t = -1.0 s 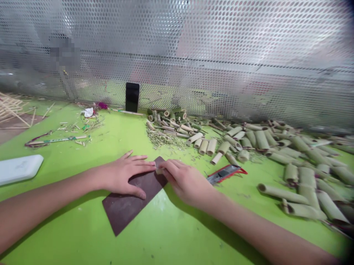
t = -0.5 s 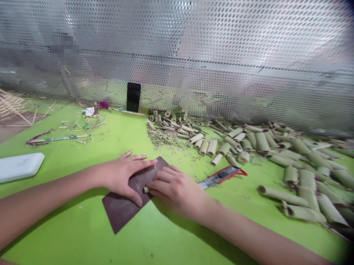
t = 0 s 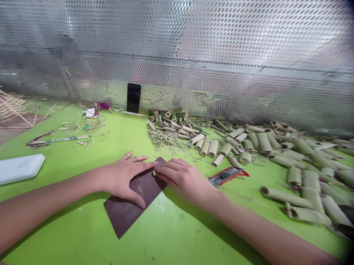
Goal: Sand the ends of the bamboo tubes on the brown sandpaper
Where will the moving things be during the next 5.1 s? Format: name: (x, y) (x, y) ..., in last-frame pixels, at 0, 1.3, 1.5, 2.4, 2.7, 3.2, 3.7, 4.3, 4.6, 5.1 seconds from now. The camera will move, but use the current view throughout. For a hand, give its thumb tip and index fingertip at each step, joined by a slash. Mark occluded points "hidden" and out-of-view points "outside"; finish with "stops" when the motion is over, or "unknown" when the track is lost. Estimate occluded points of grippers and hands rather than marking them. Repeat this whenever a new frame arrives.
small bamboo tube: (155, 173) (156, 167) (149, 182) (155, 170) (151, 178) (147, 191) (144, 197) (145, 192) (143, 199) (146, 191)
right hand: (160, 174)/(155, 173) (163, 185)/(153, 180) (159, 186)/(151, 183) (157, 183)/(151, 182) (155, 185)/(151, 184) (153, 186)/(152, 186) (155, 187)/(153, 190) (152, 190)/(150, 190) (154, 191)/(154, 194) (158, 185)/(154, 186)

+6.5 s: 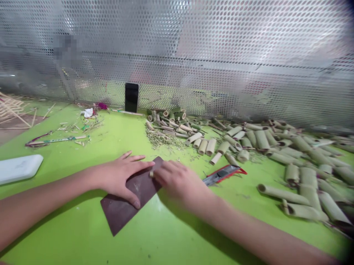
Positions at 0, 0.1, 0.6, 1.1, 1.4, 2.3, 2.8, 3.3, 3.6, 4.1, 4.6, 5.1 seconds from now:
small bamboo tube: (152, 174) (142, 196) (151, 178) (144, 193) (143, 192) (148, 178) (145, 185) (146, 184) (145, 189) (142, 197) (155, 168) (150, 174)
right hand: (156, 182)/(153, 182) (154, 186)/(151, 187) (155, 182)/(152, 184) (155, 190)/(150, 192) (155, 187)/(147, 188) (154, 182)/(151, 183) (151, 184)/(150, 186) (151, 185)/(150, 186) (151, 186)/(150, 188) (151, 186)/(150, 188) (156, 179)/(154, 180) (154, 183)/(152, 184)

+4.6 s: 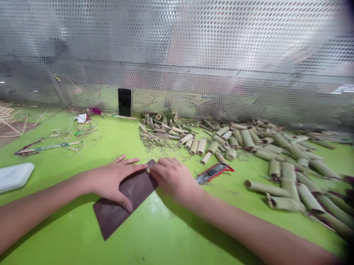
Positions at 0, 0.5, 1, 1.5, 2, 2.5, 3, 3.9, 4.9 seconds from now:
small bamboo tube: (149, 171) (144, 177) (135, 203) (140, 191) (148, 171) (136, 206) (146, 178) (142, 184) (144, 177)
right hand: (150, 181)/(148, 183) (148, 185)/(146, 187) (148, 192)/(145, 192) (154, 192)/(147, 190) (154, 189)/(148, 188) (149, 194)/(146, 196) (150, 186)/(148, 189) (153, 190)/(147, 189) (147, 180)/(146, 180)

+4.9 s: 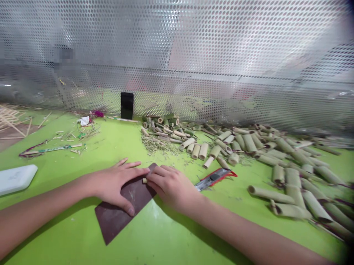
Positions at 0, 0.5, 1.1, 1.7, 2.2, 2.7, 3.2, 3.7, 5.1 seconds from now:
small bamboo tube: (145, 180) (145, 180) (145, 179) (144, 189) (151, 170) (145, 184) (137, 207) (153, 179) (134, 194)
right hand: (148, 183)/(147, 184) (149, 182)/(148, 182) (149, 181)/(146, 182) (148, 189)/(147, 191) (150, 184)/(148, 188) (154, 191)/(149, 191) (148, 200)/(144, 203) (150, 172)/(149, 181) (153, 190)/(151, 191)

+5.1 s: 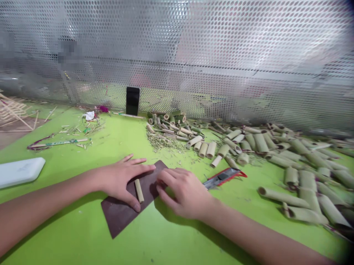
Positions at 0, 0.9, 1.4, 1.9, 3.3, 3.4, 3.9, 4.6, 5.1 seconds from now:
small bamboo tube: (139, 191) (154, 178) (157, 174) (156, 171) hidden hidden (153, 177) (158, 191) (160, 171)
right hand: (159, 187)/(157, 188) (156, 178)/(158, 181) (160, 178)/(155, 177) (158, 172)/(158, 174) (163, 197)/(156, 194) (164, 196)/(158, 191) (156, 196)/(156, 197) (157, 187)/(156, 188) (154, 184)/(157, 186)

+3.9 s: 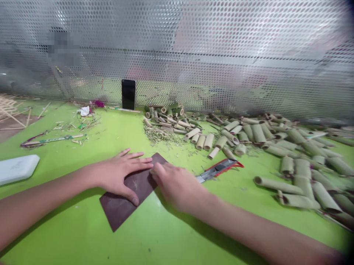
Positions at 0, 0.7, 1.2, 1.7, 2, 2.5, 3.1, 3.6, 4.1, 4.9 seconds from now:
small bamboo tube: (152, 172) (157, 185) (159, 165) (158, 165) (161, 160) (154, 176) (159, 176) hidden hidden (158, 173)
right hand: (155, 189)/(154, 190) (155, 180)/(155, 182) (152, 178)/(155, 180) (151, 179)/(154, 182) (153, 177)/(156, 180) (150, 183)/(154, 184) (154, 180)/(153, 179) (156, 173)/(158, 175) (154, 182)/(156, 185) (152, 177)/(153, 177)

